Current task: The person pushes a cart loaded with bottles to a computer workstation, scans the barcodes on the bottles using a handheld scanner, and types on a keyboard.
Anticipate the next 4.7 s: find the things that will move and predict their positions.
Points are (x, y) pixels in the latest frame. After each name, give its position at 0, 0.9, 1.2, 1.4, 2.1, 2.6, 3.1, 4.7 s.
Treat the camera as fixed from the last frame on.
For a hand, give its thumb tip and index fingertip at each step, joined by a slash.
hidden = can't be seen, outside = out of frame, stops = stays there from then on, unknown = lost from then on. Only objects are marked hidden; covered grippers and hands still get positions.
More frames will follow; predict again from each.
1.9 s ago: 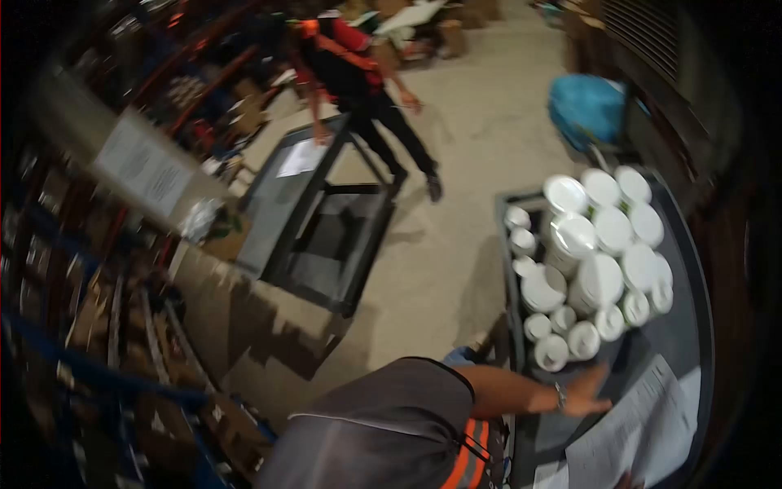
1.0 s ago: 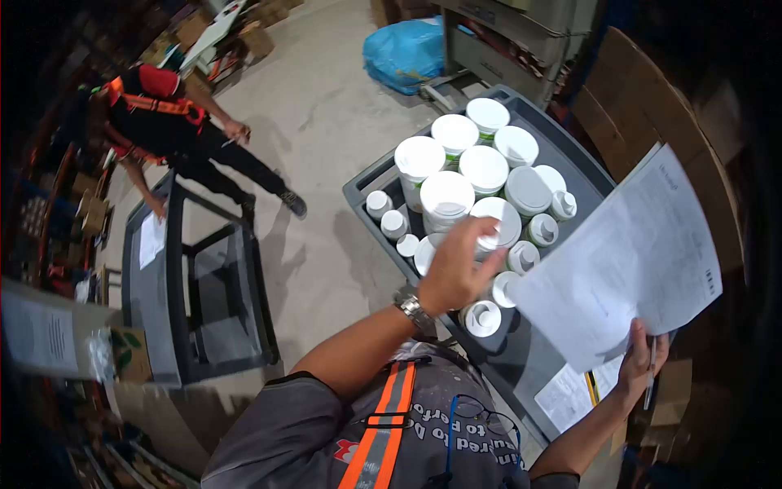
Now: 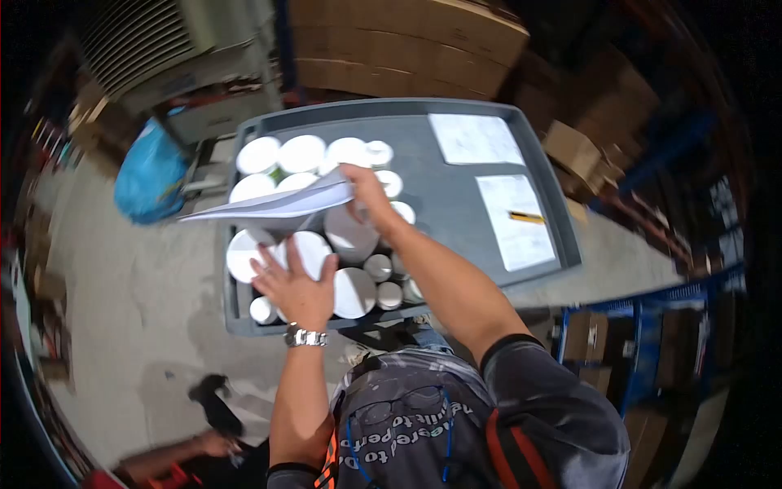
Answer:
gray utility cart: (409, 208) (390, 198) (402, 200) (408, 210) (432, 237) (428, 255) (425, 264) (409, 298)
pen: hidden hidden (465, 291) (454, 294) (434, 313) (398, 330) (340, 335) (279, 266)
left hand: (332, 260)/(288, 237) (237, 285)/(220, 276) (231, 271)/(219, 252) (235, 265)/(224, 248) (229, 266)/(217, 252) (245, 234)/(242, 217) (242, 231)/(244, 215) (332, 153)/(350, 140)
right hand: (331, 189)/(327, 186) (480, 285)/(483, 281) (473, 281)/(475, 287) (464, 283)/(464, 290) (435, 311)/(438, 313) (403, 324)/(409, 331) (340, 328)/(350, 332) (291, 264)/(297, 267)

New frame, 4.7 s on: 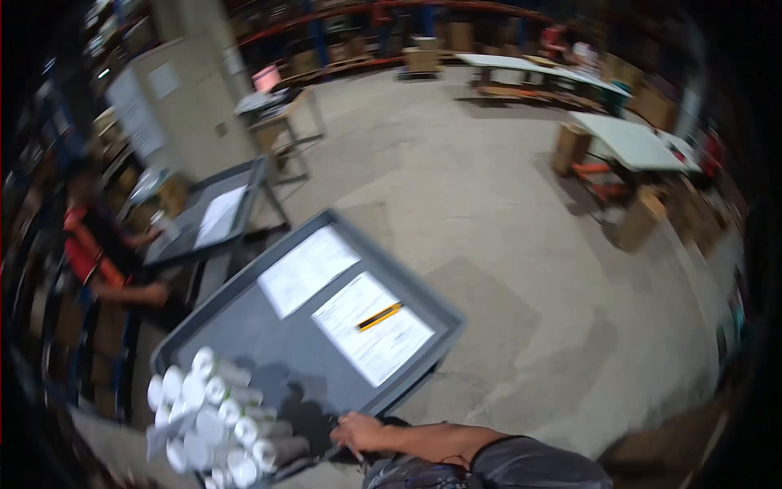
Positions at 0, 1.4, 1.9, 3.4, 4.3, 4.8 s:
gray utility cart: (299, 348) (272, 337) (270, 308) (265, 270) stops
pen: (357, 455) (508, 445) hidden hidden hidden hidden
left hand: outside/(221, 487) outside (265, 446)/(249, 449) (340, 280)/(311, 283) (382, 235)/(381, 246) (318, 165)/(316, 169)
right hand: (342, 445)/(339, 439) (505, 447)/(506, 446) (519, 324)/(520, 329) (556, 204)/(559, 201) (442, 183)/(447, 189) (335, 162)/(336, 167)

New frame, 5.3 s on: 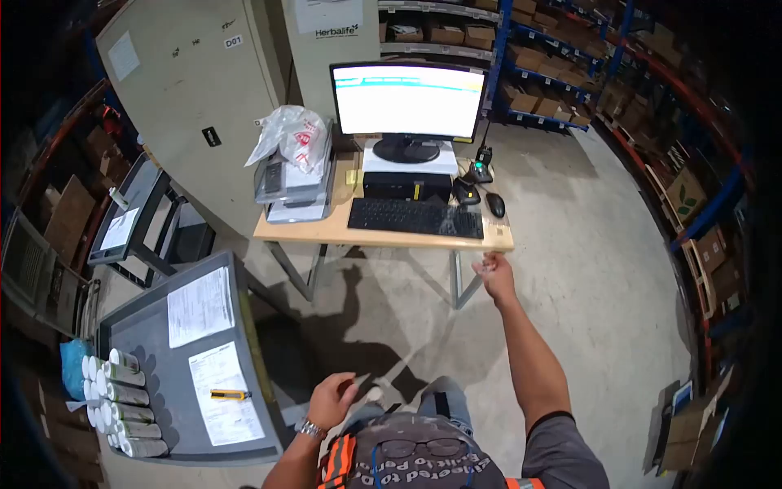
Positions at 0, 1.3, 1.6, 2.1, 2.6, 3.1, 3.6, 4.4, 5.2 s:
pen: hidden hidden (498, 455) hidden hidden hidden hidden (220, 475) (188, 464)
handheld barcode scanner: (466, 191) (396, 381) (416, 355) (440, 477) (326, 423) (170, 431) (283, 425) (280, 423) (263, 408)
left hand: (354, 388)/(351, 379) (463, 451)/(474, 438) (449, 487)/(446, 484) outside outside (187, 481)/(191, 473) (172, 483)/(173, 474) (186, 488)/(187, 478) (170, 473)/(167, 451)
right hand: (473, 260)/(483, 251) (491, 441)/(479, 409) (472, 461)/(504, 433) outside outside (113, 457)/(110, 448) (206, 480)/(209, 472) (213, 474)/(215, 465) (171, 455)/(178, 446)

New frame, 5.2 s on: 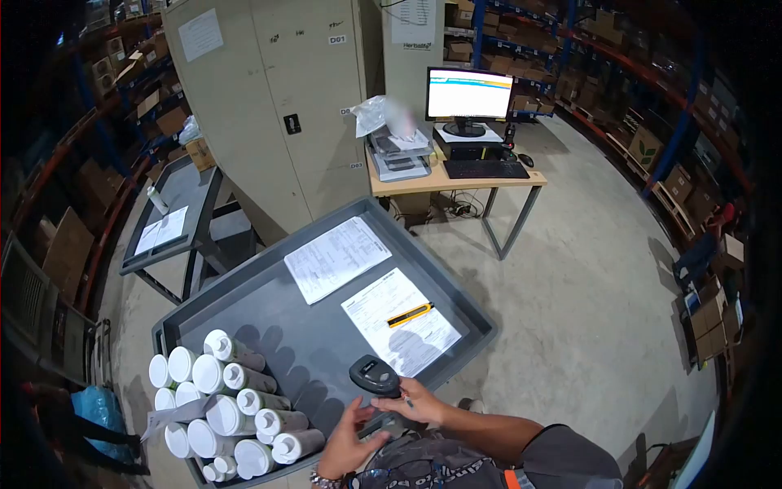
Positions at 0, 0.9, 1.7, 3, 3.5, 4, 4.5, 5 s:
pen: (407, 401) (648, 285) (620, 140) (528, 164) (529, 164) (529, 165) (537, 160) (558, 214)
handheld barcode scanner: (375, 377) (565, 282) (521, 172) (578, 290) (563, 289) (563, 293) (567, 292) (566, 276)
left hand: (385, 433)/(368, 402) (564, 306)/(565, 295) (535, 188)/(527, 181) (580, 284)/(577, 291) (572, 281)/(568, 290) (571, 286)/(566, 293) (580, 287)/(576, 292) (580, 273)/(569, 279)
right hand: (376, 405)/(374, 392) (671, 298)/(660, 300) (614, 161)/(611, 160) (525, 163)/(524, 156) (526, 163)/(525, 156) (526, 164)/(525, 157) (531, 157)/(534, 153) (576, 267)/(561, 274)

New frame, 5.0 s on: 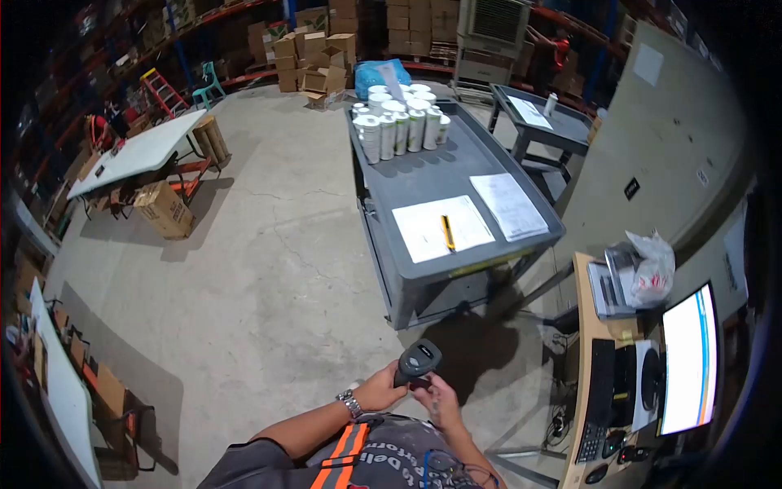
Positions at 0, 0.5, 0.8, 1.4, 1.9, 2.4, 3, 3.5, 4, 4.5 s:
pen: (510, 441) (327, 297) (340, 203) (362, 96) (379, 128) (392, 170) (394, 180) (394, 181) (419, 159) (419, 159)
handheld barcode scanner: (418, 362) (316, 267) (334, 134) (370, 81) (397, 119) (401, 164) (396, 171) (396, 175) (429, 149) (430, 151)
left hand: (410, 389)/(413, 370) (306, 315)/(310, 292) (274, 243)/(273, 236) (280, 167)/(283, 165) (331, 91)/(335, 92) (420, 99)/(432, 92) (426, 112)/(433, 108) (439, 106)/(448, 100) (442, 121)/(444, 116) (458, 113)/(452, 115)
right hand: (421, 389)/(426, 375) (301, 284)/(306, 279) (326, 146)/(336, 142) (358, 89)/(369, 86) (381, 117)/(393, 122) (392, 170)/(404, 170) (390, 180)/(404, 175) (389, 182)/(407, 175) (419, 151)/(427, 153) (421, 154)/(428, 157)

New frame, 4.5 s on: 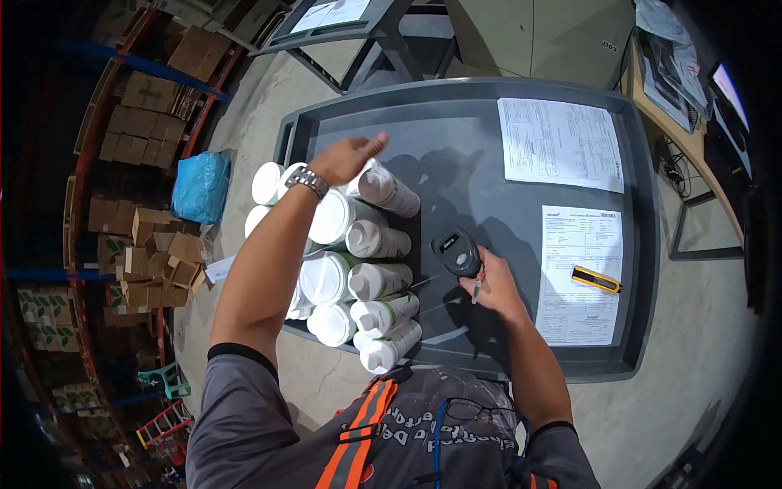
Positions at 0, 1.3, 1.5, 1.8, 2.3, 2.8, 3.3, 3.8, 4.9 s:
pen: (477, 289) (488, 225) (483, 194) (476, 178) (478, 184) (470, 165) (472, 243) (472, 258) (483, 304)
handheld barcode scanner: (456, 253) (471, 190) (461, 166) (451, 156) (453, 160) (448, 148) (447, 219) (448, 233) (458, 277)
slim white bottle with green label: (379, 241) (379, 241) (379, 241) (379, 241) (379, 241) (379, 241) (379, 241) (379, 241) (411, 232)
left hand: (389, 149)/(364, 154) (406, 143)/(379, 103) (402, 146)/(381, 103) (395, 151)/(383, 105) (397, 160)/(386, 132) (380, 202)/(393, 168) (378, 199)/(388, 170) (379, 215)/(374, 183) (410, 238)/(378, 213)
right hand: (464, 279)/(471, 264) (476, 212)/(477, 199) (469, 190)/(470, 179) (462, 179)/(462, 169) (464, 185)/(466, 175) (458, 172)/(460, 159) (462, 243)/(462, 230) (460, 259)/(460, 242) (469, 303)/(475, 288)

